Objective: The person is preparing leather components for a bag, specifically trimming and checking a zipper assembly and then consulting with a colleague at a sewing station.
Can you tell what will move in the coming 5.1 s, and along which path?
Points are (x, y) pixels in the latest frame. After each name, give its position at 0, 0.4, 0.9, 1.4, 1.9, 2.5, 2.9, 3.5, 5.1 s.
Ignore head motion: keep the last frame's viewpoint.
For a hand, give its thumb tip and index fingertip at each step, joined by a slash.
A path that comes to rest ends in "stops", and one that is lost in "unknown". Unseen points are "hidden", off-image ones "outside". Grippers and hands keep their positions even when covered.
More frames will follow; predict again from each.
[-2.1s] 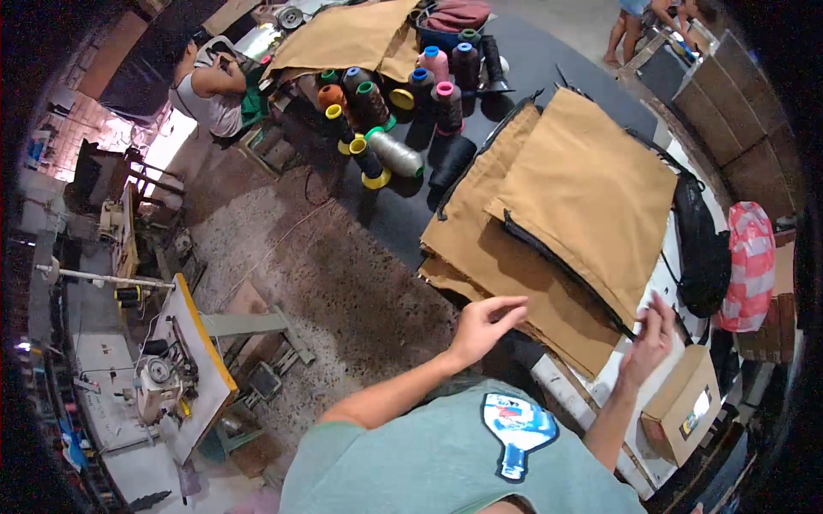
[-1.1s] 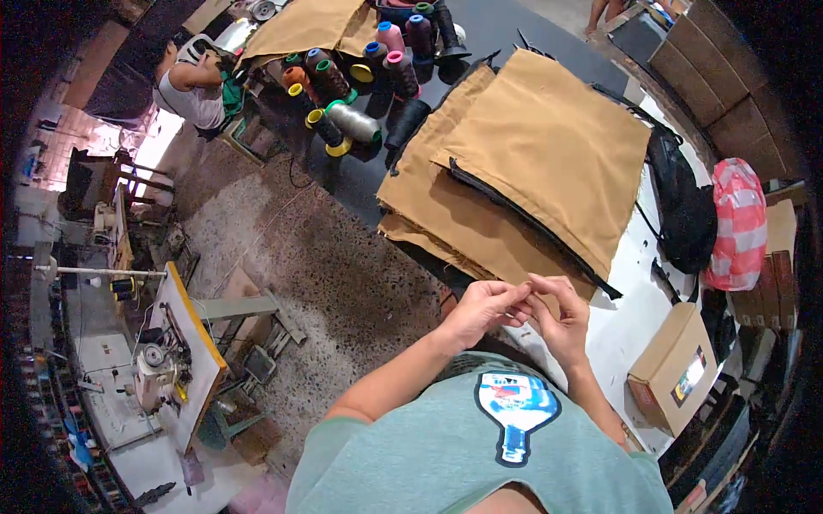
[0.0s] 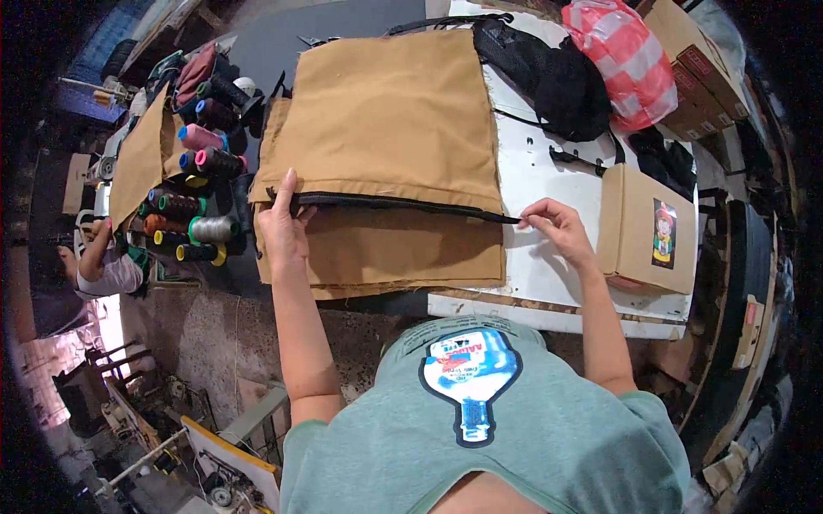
tan fabric panel with black zipper: (392, 128) (392, 126) (411, 144) (411, 152) (410, 156) (410, 162) (399, 162) (401, 155) (393, 149)
left hand: (290, 175)/(285, 175) (264, 121)/(283, 117) (305, 83)/(306, 97) (308, 84)/(312, 105) (310, 93)/(315, 110) (307, 97)/(308, 115) (300, 105)/(301, 118) (303, 111)/(301, 123) (307, 111)/(312, 129)
right hand: (532, 219)/(527, 217) (515, 226)/(511, 226) (524, 232)/(522, 230) (525, 236)/(524, 234) (524, 242)/(523, 241) (530, 238)/(528, 238) (539, 231)/(536, 231) (557, 208)/(551, 206) (430, 172)/(448, 149)

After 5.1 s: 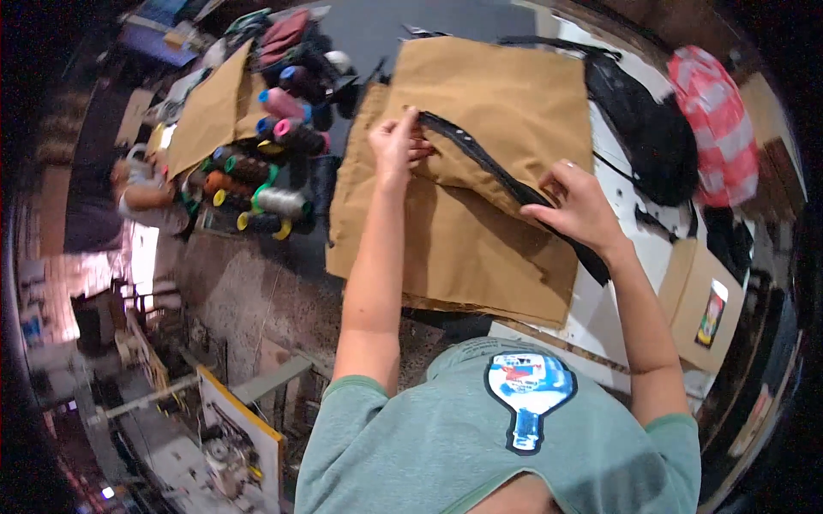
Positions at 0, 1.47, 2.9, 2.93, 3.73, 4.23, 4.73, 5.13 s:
tan fabric panel with black zipper: (489, 167) (324, 183) (163, 265) (161, 265) (131, 288) (130, 255) (129, 233) (127, 218)
left hand: (414, 108)/(414, 127) (268, 382)/(273, 345) (166, 268)/(163, 263) (163, 271)/(161, 265) (130, 283)/(131, 282) (126, 256)/(128, 254) (124, 235)/(127, 230) (127, 207)/(131, 202)
right hand: (533, 211)/(555, 193) (442, 143)/(414, 129) (162, 284)/(165, 281) (159, 282)/(163, 280) (138, 259)/(139, 259) (134, 239)/(136, 238) (134, 219)/(137, 215) (133, 199)/(136, 195)

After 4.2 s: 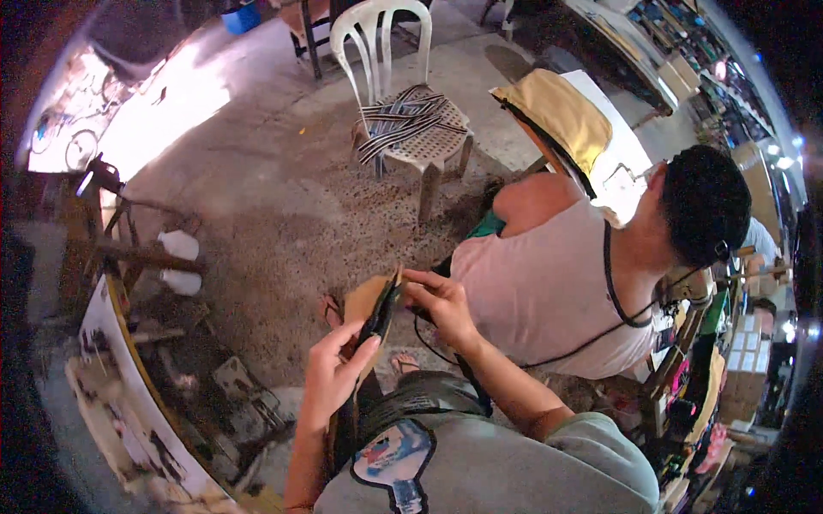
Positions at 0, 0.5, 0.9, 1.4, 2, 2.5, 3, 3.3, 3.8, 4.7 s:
tan fabric panel with black zipper: (364, 328) (351, 211) (369, 149) (454, 71) (494, 75) (494, 82) (499, 80) (501, 74) (472, 85) (520, 132)
left hand: (373, 343)/(363, 322) (362, 217)/(363, 199) (409, 130)/(412, 126) (466, 22)/(460, 28) (489, 29)/(486, 34) (488, 36)/(478, 37) (494, 38)/(483, 40) (486, 39)/(478, 40) (477, 38)/(473, 41) (522, 98)/(519, 104)
right hand: (410, 287)/(403, 277) (416, 201)/(419, 193) (458, 152)/(461, 149) (491, 148)/(484, 141) (533, 140)/(532, 138) (536, 146)/(535, 145) (534, 143)/(536, 147) (525, 130)/(531, 133) (485, 168)/(493, 171) (448, 175)/(455, 176)

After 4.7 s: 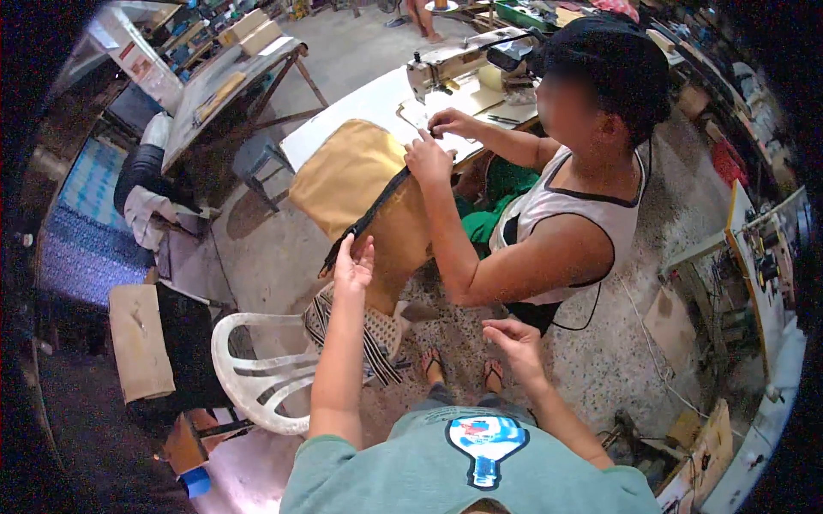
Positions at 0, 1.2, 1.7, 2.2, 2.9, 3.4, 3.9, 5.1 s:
tan fabric panel with black zipper: (392, 238) (402, 232) (407, 236) (415, 234) stops
left hand: (350, 233)/(356, 236) (357, 228)/(365, 232) (371, 225)/(374, 228) (374, 215)/(380, 221) (376, 213)/(389, 219) (379, 214)/(387, 219) (379, 216)/(383, 218) (385, 213)/(392, 219)
right hand: (488, 332)/(485, 324) (496, 318)/(494, 312) (496, 325)/(495, 318) (506, 329)/(505, 324) (518, 335)/(518, 327) (511, 336)/(511, 329) stops

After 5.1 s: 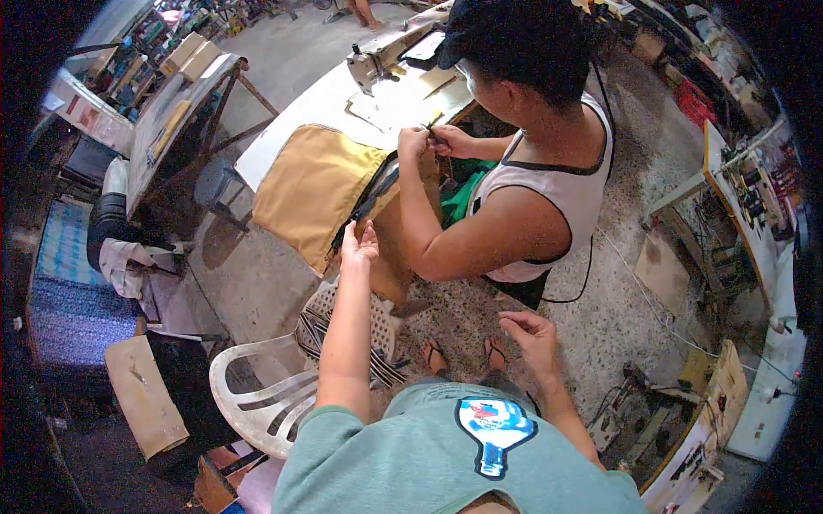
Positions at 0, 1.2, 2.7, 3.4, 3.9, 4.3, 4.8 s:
tan fabric panel with black zipper: (388, 238) (386, 247) (394, 259) stops
left hand: (352, 217)/(361, 222) (367, 236)/(375, 236) (369, 298)/(373, 296) (368, 313)/(369, 304) (385, 304)/(388, 299) (433, 309)/(441, 302) (443, 314)/(450, 314)
right hand: (503, 323)/(502, 315) (504, 327)/(504, 320) (528, 341)/(526, 334) (485, 347)/(483, 340) (491, 335)/(489, 328) (462, 310)/(459, 303) (453, 322)/(451, 313)

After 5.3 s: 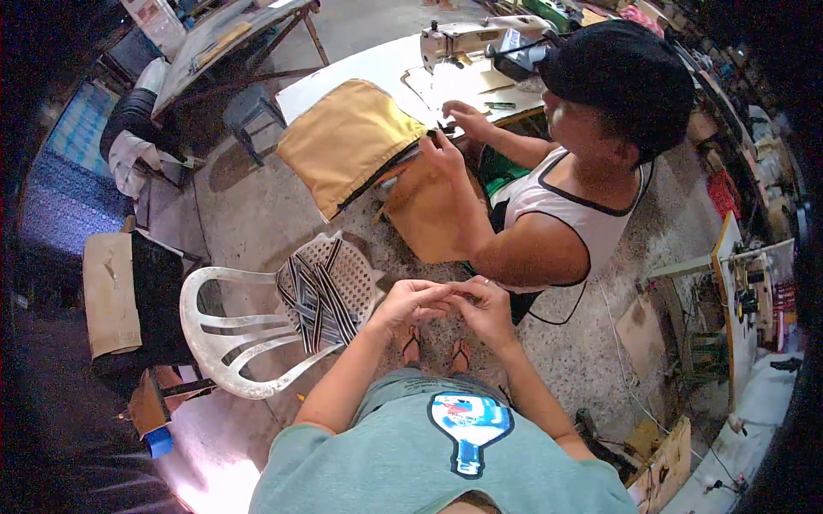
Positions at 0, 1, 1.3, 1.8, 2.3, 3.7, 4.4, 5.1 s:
small tan leather strip: (450, 290) (486, 306) (485, 310) (469, 319) (463, 318) (459, 324) (457, 327) (482, 352)
left hand: (441, 286)/(449, 292) (420, 180)/(426, 181) (423, 191)/(432, 190) (396, 293)/(402, 292) (401, 304)/(406, 303) (396, 313)/(401, 312) (397, 315)/(402, 314) (378, 339)/(383, 336)
right hand: (454, 298)/(453, 286) (491, 323)/(493, 308) (489, 328)/(489, 316) (477, 333)/(474, 322) (471, 329)/(469, 319) (466, 334)/(463, 325) (463, 338)/(459, 329) (483, 356)/(485, 352)

